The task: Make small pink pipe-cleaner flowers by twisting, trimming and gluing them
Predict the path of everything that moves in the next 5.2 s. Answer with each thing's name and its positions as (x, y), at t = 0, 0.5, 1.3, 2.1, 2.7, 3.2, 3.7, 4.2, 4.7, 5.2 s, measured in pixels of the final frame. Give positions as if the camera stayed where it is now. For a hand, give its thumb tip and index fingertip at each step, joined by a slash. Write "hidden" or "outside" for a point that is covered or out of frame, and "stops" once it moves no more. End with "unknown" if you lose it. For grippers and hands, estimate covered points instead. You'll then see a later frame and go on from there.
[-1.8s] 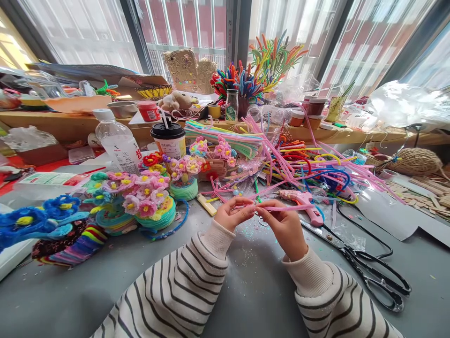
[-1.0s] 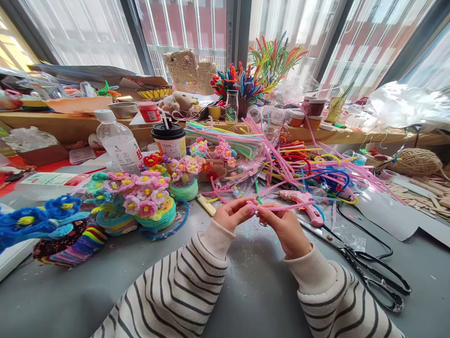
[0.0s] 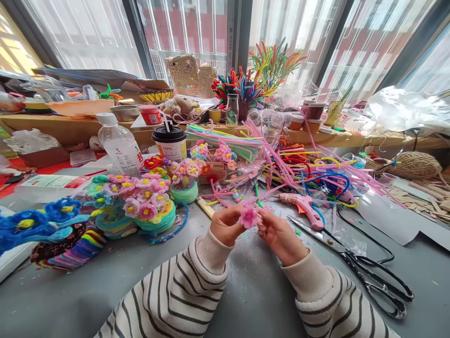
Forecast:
pink pipe-cleaner flower: (249, 216) (258, 226) (260, 226) (259, 215) (260, 217) (265, 212) (262, 213) (263, 213) (261, 224) (260, 225)
left hand: (255, 223)/(254, 219) (261, 232)/(262, 233) (262, 231)/(261, 233) (255, 217)/(253, 210) (255, 217)/(258, 214) (254, 218)/(255, 214) (255, 219)/(255, 221) (255, 222)/(255, 220) (265, 236)/(266, 218) (264, 234)/(264, 219)
right hand: (261, 211)/(257, 212) (262, 238)/(256, 216) (258, 230)/(252, 222) (263, 220)/(257, 215) (264, 219)/(257, 216) (267, 217)/(262, 213) (265, 216)/(259, 214) (264, 218)/(259, 221) (261, 227)/(261, 243) (259, 228)/(258, 240)

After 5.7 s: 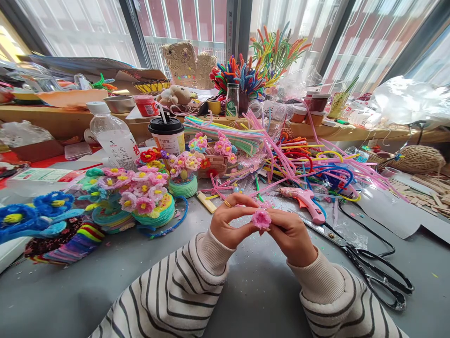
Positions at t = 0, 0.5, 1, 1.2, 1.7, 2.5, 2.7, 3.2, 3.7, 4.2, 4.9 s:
pink pipe-cleaner flower: (262, 219) (250, 201) (247, 201) (248, 202) (248, 210) (266, 208) (275, 199) (274, 199) (277, 198) (276, 198) (272, 200)
left hand: (263, 226)/(265, 215) (256, 211)/(258, 208) (256, 208)/(259, 210) (255, 209)/(260, 212) (252, 220)/(261, 211) (266, 221)/(269, 233) (266, 219)/(274, 239) (271, 222)/(274, 247) (274, 235)/(276, 250) (272, 238)/(271, 254) (272, 244)/(270, 258)
right hand: (262, 222)/(260, 236) (258, 220)/(253, 232) (255, 222)/(255, 229) (253, 224)/(253, 231) (251, 226)/(249, 231) (267, 214)/(253, 209) (277, 204)/(266, 202) (277, 201)/(268, 204) (275, 199)/(269, 201) (279, 196)/(271, 203) (271, 205)/(262, 213)

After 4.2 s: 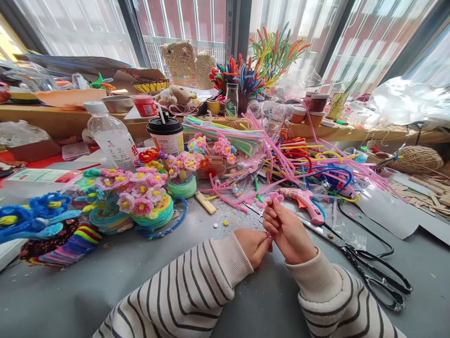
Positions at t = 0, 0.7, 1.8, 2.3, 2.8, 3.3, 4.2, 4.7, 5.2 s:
pink pipe-cleaner flower: (275, 199) (271, 200) (266, 202) (263, 203) (264, 203) (261, 206) (262, 209) (262, 211) (267, 205)
small yellow pom-pom: (226, 223) (226, 223) (228, 222) (250, 215) (251, 212) (253, 213) (254, 213) hidden hidden
left hand: (272, 239)/(270, 255) (271, 245)/(269, 259) (224, 222)/(228, 221) (250, 217)/(248, 208) (253, 218)/(249, 211) (253, 217)/(252, 209) (254, 217)/(253, 218) (259, 212)/(255, 219) (256, 209)/(252, 213)
right hand: (279, 197)/(271, 204) (270, 206)/(262, 214) (266, 202)/(258, 211) (254, 215)/(252, 220) (255, 216)/(254, 218) (257, 216)/(262, 225) (260, 217)/(268, 228) (259, 218)/(262, 225) (259, 214)/(258, 216)

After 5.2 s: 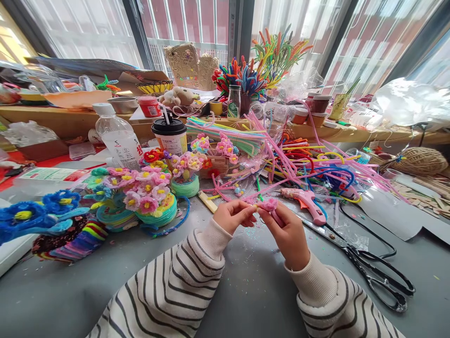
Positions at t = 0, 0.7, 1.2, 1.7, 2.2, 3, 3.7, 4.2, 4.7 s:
left hand: (258, 208)/(254, 212) (260, 214)/(259, 215) (256, 214)/(255, 215) (259, 219)/(260, 218) (259, 217)/(261, 217) (259, 219)/(262, 219) (264, 225)/(260, 217) (258, 222)/(262, 219) (257, 222)/(263, 217)
right hand: (261, 213)/(260, 215) (262, 212)/(263, 213) (260, 213)/(261, 213) (262, 209)/(269, 217) (263, 209)/(269, 218) (265, 207)/(268, 219) (266, 209)/(267, 221) stops

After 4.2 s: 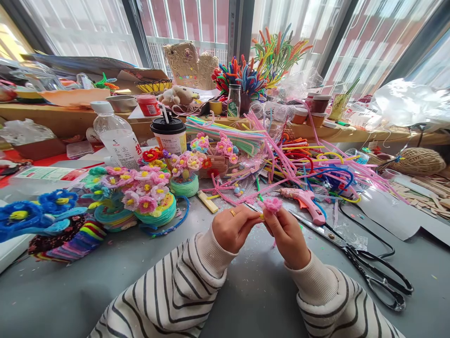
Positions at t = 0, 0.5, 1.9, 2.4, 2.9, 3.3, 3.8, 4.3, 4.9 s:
pink pipe-cleaner flower: (273, 205) (275, 204) (261, 212) (257, 211) (257, 212) (259, 213) (263, 212) (259, 215) (259, 209)
left hand: (258, 222)/(262, 219) (257, 222)/(263, 217) (244, 199)/(244, 196) (240, 198)/(242, 194) (253, 212)/(254, 212) (252, 210)/(257, 212) (250, 213)/(256, 197) (258, 222)/(263, 208) (249, 212)/(252, 211)
right hand: (265, 212)/(268, 225) (266, 211)/(269, 223) (265, 222)/(263, 214) (261, 223)/(260, 215) (261, 222)/(258, 217) (264, 221)/(260, 216) (267, 220)/(264, 212) (263, 218)/(257, 210) (269, 222)/(270, 212)

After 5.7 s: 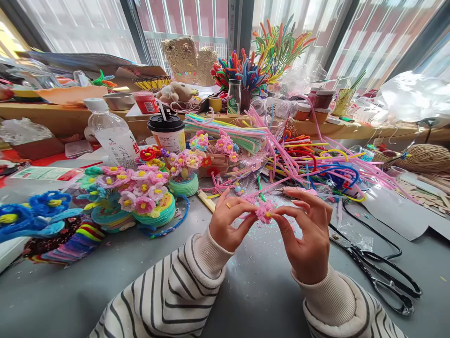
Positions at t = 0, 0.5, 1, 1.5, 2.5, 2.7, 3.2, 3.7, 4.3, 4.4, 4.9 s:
pink pipe-cleaner flower: (264, 210) (260, 204) (257, 204) (261, 211) (268, 212) (268, 212) (268, 211) (267, 209) (235, 181) (237, 182) (238, 184)
small yellow pom-pom: (268, 214) (263, 213) hidden hidden (272, 215) (272, 215) (273, 214) (272, 212) (243, 228) (247, 222) (241, 236)
left hand: (256, 216)/(259, 212) (258, 213)/(258, 216) (257, 211)/(256, 218) (258, 214)/(261, 222) (258, 219)/(263, 212) (258, 219)/(263, 212) (257, 219)/(262, 212) (253, 215)/(258, 207) (231, 192)/(232, 189) stops
right hand: (279, 216)/(276, 213) (270, 214)/(269, 212) (273, 212)/(266, 216) (270, 216)/(266, 220) (277, 216)/(275, 217) (276, 214)/(274, 217) (288, 215)/(282, 217) (280, 214)/(282, 212) (247, 228)/(249, 231) (250, 221)/(251, 224) (245, 234)/(247, 234)

